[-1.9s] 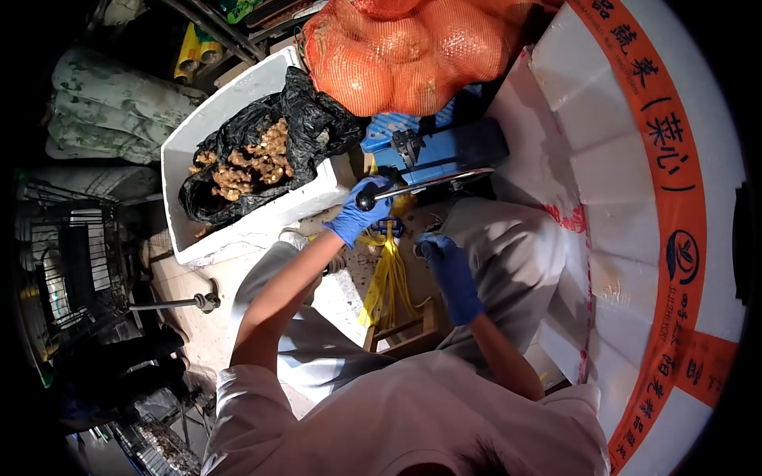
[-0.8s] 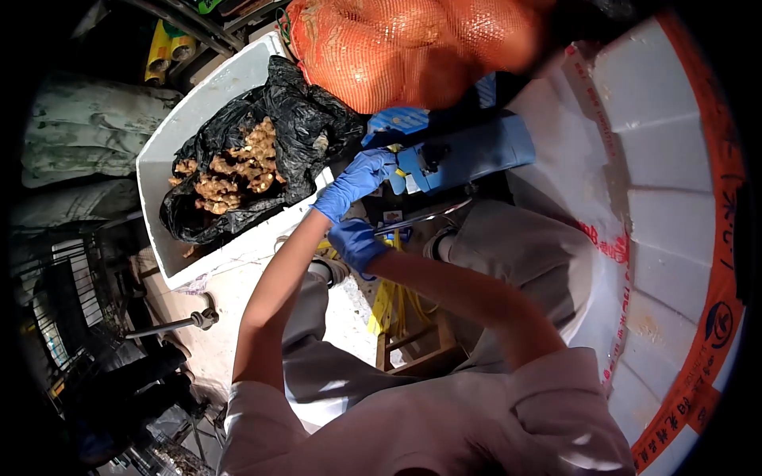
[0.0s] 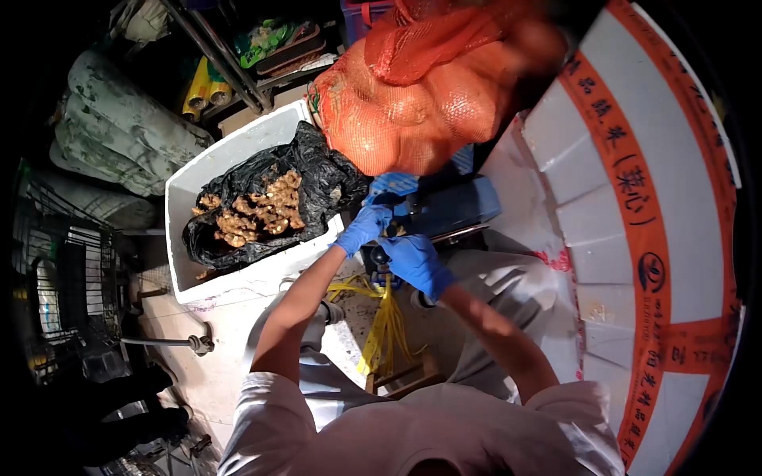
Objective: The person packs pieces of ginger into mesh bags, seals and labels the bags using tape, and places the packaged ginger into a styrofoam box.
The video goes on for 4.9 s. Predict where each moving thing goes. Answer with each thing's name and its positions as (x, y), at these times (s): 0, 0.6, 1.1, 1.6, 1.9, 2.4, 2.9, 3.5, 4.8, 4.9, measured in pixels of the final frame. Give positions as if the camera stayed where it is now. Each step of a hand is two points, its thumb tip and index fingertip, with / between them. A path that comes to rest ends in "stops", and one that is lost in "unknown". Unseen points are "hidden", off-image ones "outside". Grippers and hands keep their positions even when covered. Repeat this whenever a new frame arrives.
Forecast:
yellow mesh bag of ginger: (393, 228) (382, 321) hidden hidden hidden hidden hidden hidden hidden hidden
yellow mesh bag with label: hidden hidden hidden hidden hidden hidden (381, 307) (387, 310) (238, 245) (247, 242)
left hand: (385, 222)/(391, 217) (388, 319)/(398, 302) unknown
right hand: (387, 253)/(383, 243) (400, 346)/(399, 312) unknown

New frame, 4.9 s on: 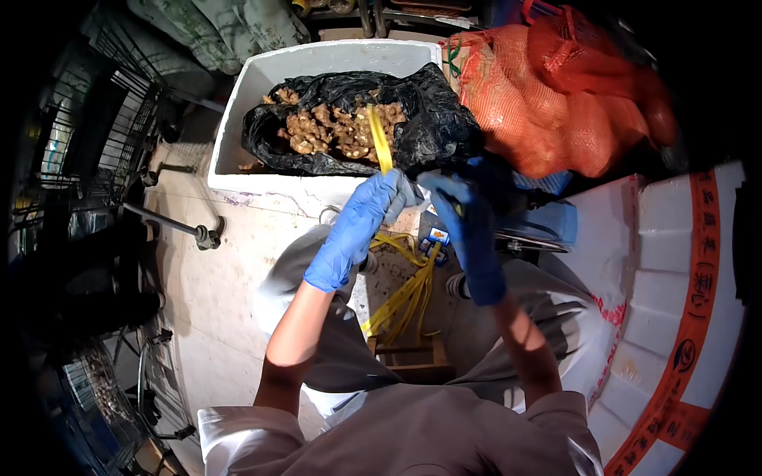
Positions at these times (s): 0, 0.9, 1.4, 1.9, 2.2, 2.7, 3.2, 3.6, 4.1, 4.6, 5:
yellow mesh bag with label: (381, 145) (417, 176) (410, 186) (410, 194) (426, 187) (404, 186) (404, 194) (422, 198) (423, 200) (422, 196) (400, 202)
left hand: (392, 174)/(410, 195) (407, 187)/(400, 180) (408, 190)/(411, 169) (401, 190)/(401, 178) (395, 184)/(396, 170) (372, 164)/(375, 161) (371, 181)/(387, 168) (409, 195)/(414, 187) (401, 192)/(406, 178) (410, 191)/(408, 181) (382, 183)/(385, 169)
right hand: (437, 201)/(434, 185) (432, 174)/(435, 164) (415, 170)/(407, 158) (427, 176)/(433, 174) (454, 186)/(450, 189) (418, 189)/(418, 179) (427, 199)/(420, 190) (449, 200)/(452, 178) (450, 211)/(450, 192) (436, 192)/(438, 175) (416, 207)/(411, 191)

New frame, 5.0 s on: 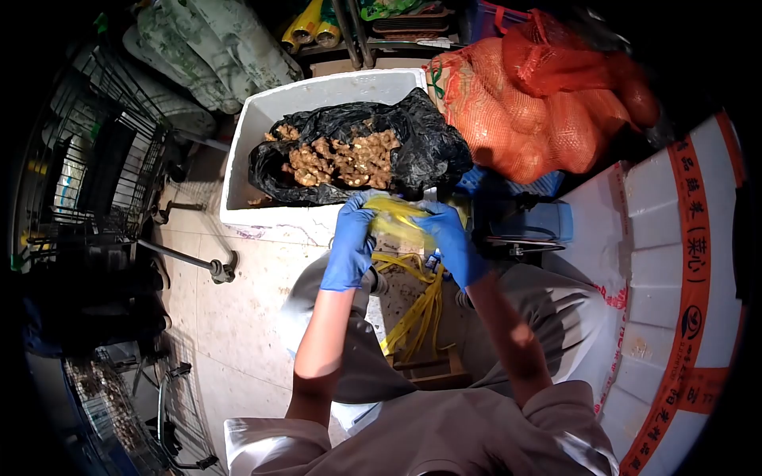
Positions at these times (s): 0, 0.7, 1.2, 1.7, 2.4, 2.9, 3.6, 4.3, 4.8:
yellow mesh bag with label: (399, 220) (415, 219) (424, 223) (438, 258) (373, 245) (366, 248) (243, 258) (270, 248) (276, 242)
left hand: (380, 205)/(382, 192) (396, 209)/(398, 197) (405, 219)/(425, 216) (441, 268)/(455, 242) (372, 200)/(382, 190) (397, 216)/(395, 199) (232, 227)/(236, 215) (265, 224)/(267, 217) (273, 218)/(274, 211)
right hand: (414, 223)/(408, 209) (419, 237)/(417, 213) (429, 232)/(432, 201) (445, 229)/(431, 222) (398, 292)/(382, 298) (387, 290)/(395, 274) (358, 137)/(356, 133) (382, 135)/(379, 135) (354, 183)/(352, 181)

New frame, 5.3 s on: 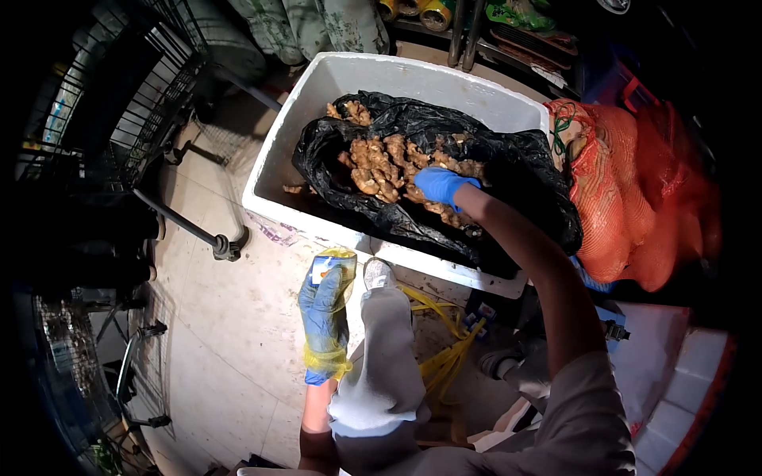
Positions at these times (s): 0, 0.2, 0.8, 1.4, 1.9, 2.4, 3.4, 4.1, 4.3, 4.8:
yellow mesh bag with label: (329, 312) (329, 310) (330, 310) (329, 312) (300, 329) (243, 466) (494, 382) (514, 424) (515, 431) (529, 420)
large knobby piece of ginger: (436, 200) (427, 187) (431, 204) (421, 196) (480, 166) outside (611, 243) (617, 429) (605, 449) (604, 441)
left hand: (333, 272)/(334, 254) (337, 271)/(337, 252) (338, 270)/(340, 250) (321, 281)/(335, 250) (324, 337)/(335, 265) outside/(291, 391) (548, 310)/(557, 255) (557, 408)/(582, 378) (552, 412)/(573, 385) (555, 445)/(592, 401)
right hand: (426, 189)/(426, 188) (432, 166)/(434, 160) (433, 182)/(443, 170) (412, 188)/(423, 192) (549, 153)/(522, 111) outside/(328, 425) (488, 417)/(504, 404) (581, 412)/(576, 402) (573, 422)/(569, 410) (585, 420)/(580, 401)

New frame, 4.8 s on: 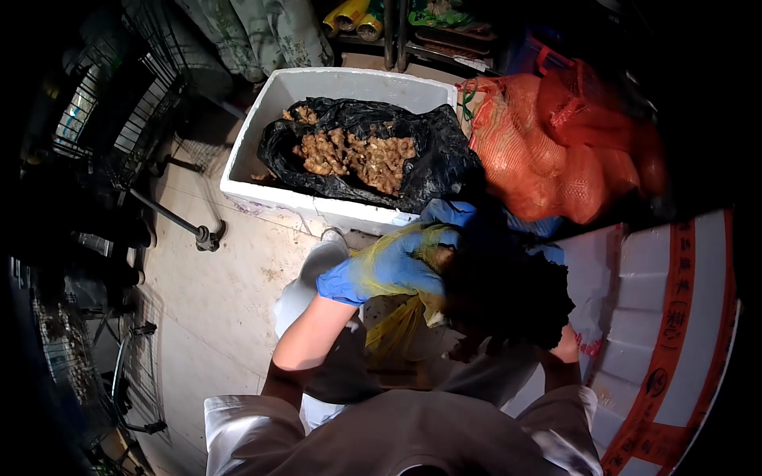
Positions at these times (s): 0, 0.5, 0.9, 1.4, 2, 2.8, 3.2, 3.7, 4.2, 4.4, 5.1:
yellow mesh bag with label: (405, 262) (441, 225) (471, 184) (353, 116) (348, 121) (461, 157) (473, 144) (417, 140) (422, 141) (426, 150) (476, 163)
large knobby piece of ginger: (500, 292) (491, 251) (463, 198) (353, 113) (347, 118) (459, 162) (462, 151) (407, 153) (396, 167) (383, 179) (462, 176)
left hand: (439, 289)/(464, 249) (438, 250)/(455, 210) (407, 202)/(417, 169) (336, 164)/(332, 136) (326, 163)/(324, 140) (396, 188)/(389, 153) (378, 187)/(391, 149) (381, 200)/(391, 175) (354, 184)/(387, 165) (352, 193)/(385, 163) (390, 214)/(392, 165)
right hand: (466, 268)/(451, 248) (493, 188)/(484, 174) (550, 129)/(540, 107) (392, 161)/(420, 153) (389, 159)/(396, 160) (524, 179)/(525, 175) (563, 92)/(562, 88) (481, 190)/(485, 133) (550, 106)/(532, 94) (561, 161)/(519, 121) (568, 92)/(572, 104)

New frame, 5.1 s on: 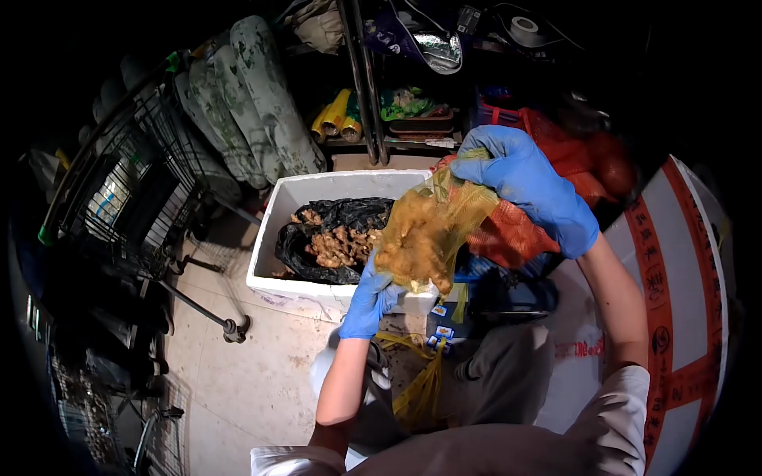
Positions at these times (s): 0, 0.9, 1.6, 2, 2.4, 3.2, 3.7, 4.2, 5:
yellow mesh bag with label: (431, 228) (462, 298) (464, 328) (454, 340) (470, 302) (470, 294) hidden hidden (610, 350)
large knobby piece of ginger: (423, 238) (453, 321) (468, 334) (454, 343) hidden hidden hidden hidden (608, 356)
bag sealer's metal lever with black knob: (514, 314) (514, 314) (514, 314) (514, 314) (514, 314) (491, 317) (468, 328) (538, 308) (636, 347)
left hand: (388, 277)/(385, 245) (488, 264)/(485, 235) (443, 305)/(454, 291) (454, 331)/(446, 326) (478, 300)/(474, 298) (474, 295)/(477, 286) (474, 293)/(476, 290) (467, 301)/(471, 293) (642, 301)/(636, 298)
right hand: (454, 173)/(463, 177) (471, 218)/(475, 225) (451, 353)/(474, 323) (498, 379)/(497, 378) (504, 364)/(503, 363) (431, 319)/(429, 318) (404, 319)/(403, 317) (475, 316)/(474, 302) (512, 375)/(511, 345)

